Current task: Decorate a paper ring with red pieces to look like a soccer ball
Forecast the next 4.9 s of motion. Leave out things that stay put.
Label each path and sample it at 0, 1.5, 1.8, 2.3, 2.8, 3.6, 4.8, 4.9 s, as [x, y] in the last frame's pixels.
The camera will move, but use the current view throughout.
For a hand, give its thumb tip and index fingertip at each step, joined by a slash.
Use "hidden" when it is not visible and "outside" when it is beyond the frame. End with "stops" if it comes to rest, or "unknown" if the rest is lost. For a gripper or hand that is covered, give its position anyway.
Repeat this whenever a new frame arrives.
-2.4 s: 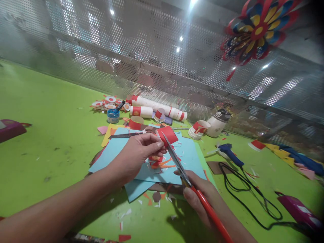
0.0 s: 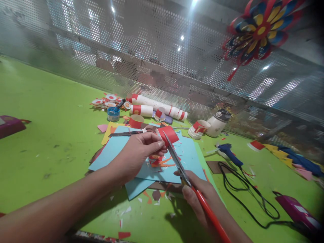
left hand: [169, 142]/[165, 147] [168, 143]/[163, 147] [165, 143]/[163, 147] [159, 134]/[156, 137] [160, 135]/[157, 137] [160, 136]/[158, 138] [161, 138]/[158, 141] [160, 137]/[158, 140]

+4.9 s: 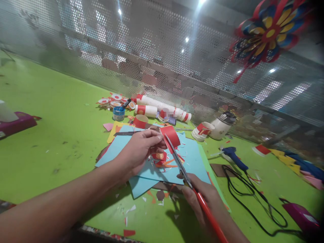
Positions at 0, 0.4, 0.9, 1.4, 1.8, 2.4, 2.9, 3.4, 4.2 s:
red printed paper cup piece: [171, 136] [169, 137] [168, 137] [168, 137] [168, 137] [169, 138] [168, 136] [168, 134] [164, 134]
left hand: [166, 137]/[164, 140] [165, 135]/[162, 141] [164, 136]/[162, 143] [164, 138]/[163, 145] [164, 138]/[161, 146] [166, 141]/[163, 148] [167, 139]/[161, 148] [167, 140]/[163, 149] [162, 134]/[159, 138]
right hand: [182, 185]/[175, 182] [182, 188]/[175, 179] [182, 187]/[174, 184] [182, 186]/[175, 186] [181, 187]/[174, 185] [182, 185]/[174, 184] [180, 184]/[171, 186] [179, 184]/[170, 186] [179, 187]/[172, 188]

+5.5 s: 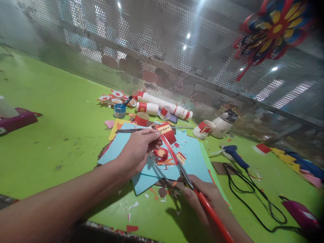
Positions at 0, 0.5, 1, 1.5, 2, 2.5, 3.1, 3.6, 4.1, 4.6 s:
scissors with red and yellow handles: [192, 187] [192, 185] [190, 183] [198, 184] [208, 192] [209, 194] [206, 189] [206, 173] [204, 157] [203, 150]
red printed paper cup piece: [167, 132] [167, 131] [167, 130] [172, 137] [176, 150] [175, 153] [175, 154] [166, 159] stops
thin red paper strip: hidden hidden hidden [162, 156] [155, 168] [154, 170] [155, 168] [165, 163] [179, 151] [184, 161]
left hand: [163, 134]/[161, 138] [165, 133]/[162, 139] [171, 136]/[168, 140] [171, 147]/[174, 142] [165, 156]/[178, 136] [164, 158]/[178, 139] [167, 158]/[175, 140] [171, 153]/[174, 139] [172, 146]/[168, 144] [186, 175]/[181, 177]
right hand: [183, 186]/[176, 188] [183, 185]/[176, 185] [180, 183]/[177, 180] [196, 183]/[182, 191] [205, 199]/[185, 190] [203, 201]/[185, 189] [200, 196]/[189, 197] [196, 175]/[192, 174] [190, 159]/[189, 149] [189, 153]/[188, 143]

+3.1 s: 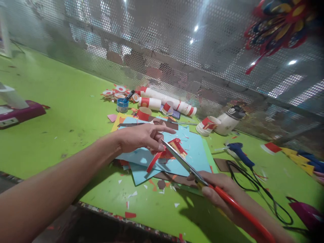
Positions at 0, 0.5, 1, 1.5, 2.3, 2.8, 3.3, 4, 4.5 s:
scissors with red and yellow handles: [206, 183] [206, 167] [205, 151] [204, 144] [200, 155] [194, 168] [195, 171] stops
red printed paper cup piece: [176, 148] [166, 153] stops
thin red paper strip: [154, 160] [164, 156] [178, 144] [184, 154] [167, 115] [162, 116] [161, 117] stops
left hand: [166, 151]/[176, 134] [170, 146]/[175, 132] [172, 139]/[168, 136] [184, 168]/[180, 169] [176, 119]/[170, 121] [167, 115]/[165, 120] [165, 118]/[165, 122] stops
right hand: [198, 189]/[188, 190] [195, 168]/[192, 168] [189, 152]/[189, 142] [189, 147]/[188, 137] [196, 149]/[187, 156] [193, 177]/[176, 168] [197, 178]/[176, 170] [194, 180]/[177, 170] [192, 181]/[177, 169]

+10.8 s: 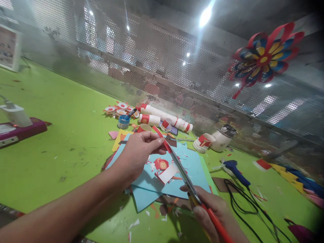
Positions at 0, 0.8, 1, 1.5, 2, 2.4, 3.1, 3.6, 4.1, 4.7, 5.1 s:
thin red paper strip: [163, 138] [163, 139] [163, 140] [164, 142] [163, 144] [163, 144] [164, 146] [164, 146] [164, 147] [165, 148] [166, 149]
left hand: [168, 139]/[164, 144] [167, 139]/[164, 144] [167, 139]/[164, 144] [167, 141]/[164, 146] [159, 135]/[163, 139] [159, 135]/[161, 138] [162, 137]/[163, 141] [163, 136]/[163, 142] [164, 138]/[164, 142] [163, 138]/[164, 143] [165, 139]/[166, 146]
right hand: [192, 209]/[180, 194] [188, 206]/[179, 194] [191, 206]/[176, 192] [190, 206]/[180, 193] [189, 207]/[176, 197] [188, 207]/[174, 194] [187, 208]/[174, 193] [186, 207]/[175, 193] [185, 205]/[175, 191] [185, 206]/[174, 194] [187, 207]/[176, 193]

